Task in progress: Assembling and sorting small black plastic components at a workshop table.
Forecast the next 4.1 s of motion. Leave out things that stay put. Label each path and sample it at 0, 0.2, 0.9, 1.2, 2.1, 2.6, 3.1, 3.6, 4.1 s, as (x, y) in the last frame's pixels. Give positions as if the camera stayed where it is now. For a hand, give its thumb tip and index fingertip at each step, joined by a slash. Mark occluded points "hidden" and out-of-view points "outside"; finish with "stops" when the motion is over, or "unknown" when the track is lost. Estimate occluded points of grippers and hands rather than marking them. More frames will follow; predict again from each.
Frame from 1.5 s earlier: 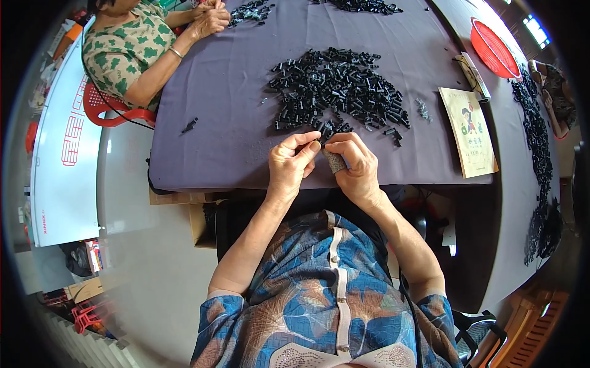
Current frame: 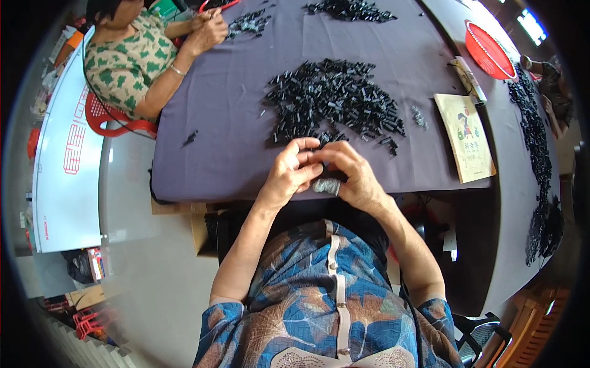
left hand: (318, 165)/(316, 144) (321, 167)/(320, 149) (322, 167)/(319, 153) (324, 166)/(320, 151) (300, 104)/(308, 107) (339, 108)/(337, 104) (356, 97)/(351, 91) (329, 95)/(323, 91) (307, 95)/(298, 99)
right hand: (326, 179)/(318, 156) (322, 180)/(318, 162) (328, 181)/(315, 164) (317, 179)/(316, 164) (313, 179)/(311, 159) (325, 183)/(308, 161) (317, 184)/(306, 164) (316, 185)/(304, 166) (319, 187)/(307, 170)

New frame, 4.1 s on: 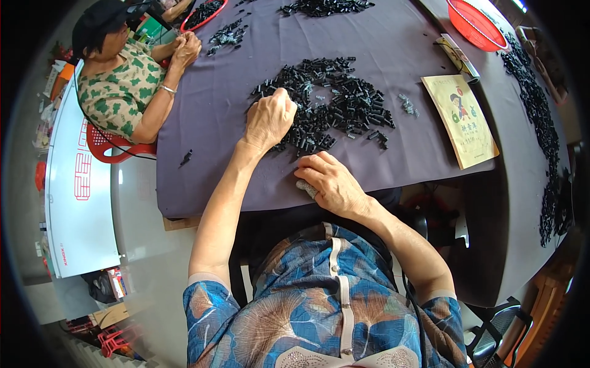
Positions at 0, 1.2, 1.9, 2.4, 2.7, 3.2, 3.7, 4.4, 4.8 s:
left hand: (291, 98)/(283, 103) (253, 165)/(257, 159) (279, 157)/(295, 173) (263, 140)/(276, 145) (275, 107)/(279, 104) (271, 104)/(268, 105) (292, 109)/(287, 107) (307, 109)/(302, 104) (288, 97)/(287, 99)
right hand: (313, 189)/(298, 174) (304, 178)/(293, 167) (306, 194)/(286, 182) (308, 194)/(292, 183) (317, 185)/(306, 174) (321, 187)/(305, 177) unknown

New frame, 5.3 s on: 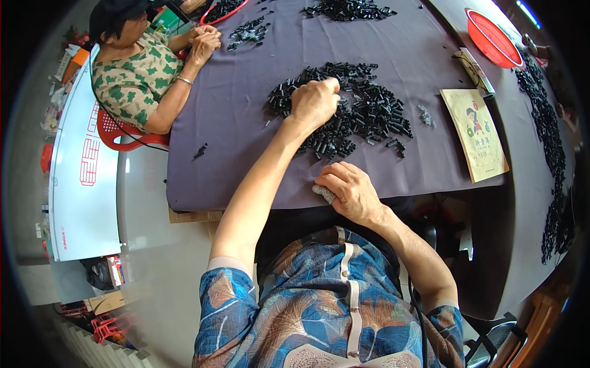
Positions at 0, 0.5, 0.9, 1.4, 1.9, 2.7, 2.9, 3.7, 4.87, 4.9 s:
left hand: (339, 94)/(334, 90) (351, 98)/(341, 94) (279, 106)/(277, 108) (281, 144)/(277, 142) (271, 142)/(264, 143) (268, 143)/(268, 141) (278, 146)/(276, 145) (306, 151)/(307, 147) (306, 161)/(307, 155) (306, 161)/(307, 156)
right hand: (333, 194)/(320, 182) (337, 192)/(323, 180) (333, 190)/(323, 179) (314, 146)/(304, 135) (317, 129)/(309, 122) (292, 123)/(294, 120) (295, 125)/(296, 121) (320, 154)/(315, 148) (322, 164)/(314, 153) (321, 165)/(314, 154)

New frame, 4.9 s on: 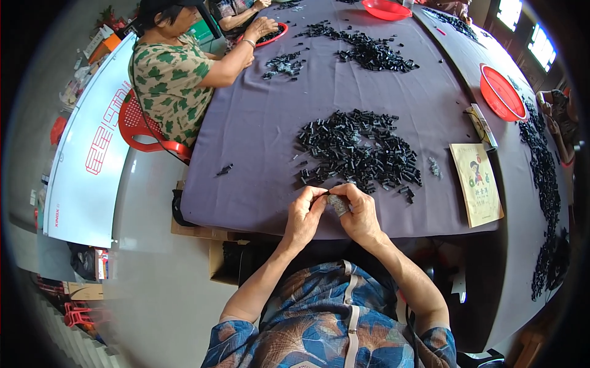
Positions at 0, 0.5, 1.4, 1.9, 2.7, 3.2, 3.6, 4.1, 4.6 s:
small black plastic tube: (327, 193) (332, 203) (333, 204) (332, 204) (328, 208) (335, 213) (333, 224) (324, 216) (320, 211)
left hand: (327, 198)/(327, 193) (332, 206)/(334, 198) (335, 207)/(332, 199) (334, 208)/(332, 200) (330, 211)/(327, 205) (333, 216)/(333, 207) (332, 227)/(331, 218) (324, 221)/(322, 213) (321, 216)/(319, 209)
right hand: (340, 203)/(336, 192) (346, 215)/(343, 203) (443, 192)/(439, 177) (448, 195)/(445, 180) (441, 194)/(437, 180) (357, 224)/(348, 207) (351, 230)/(344, 219) (346, 218)/(338, 207) (336, 198)/(336, 194)

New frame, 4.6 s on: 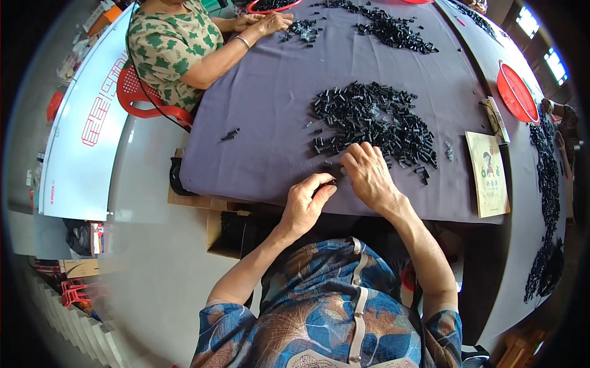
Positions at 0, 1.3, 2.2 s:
small black plastic tube: (331, 182) (353, 183) (351, 183)
left hand: (332, 187)/(330, 179) (350, 188)/(348, 180) (346, 182)/(350, 176)
right hand: (348, 169)/(349, 165) (361, 191)/(360, 180) (356, 192)/(358, 185)

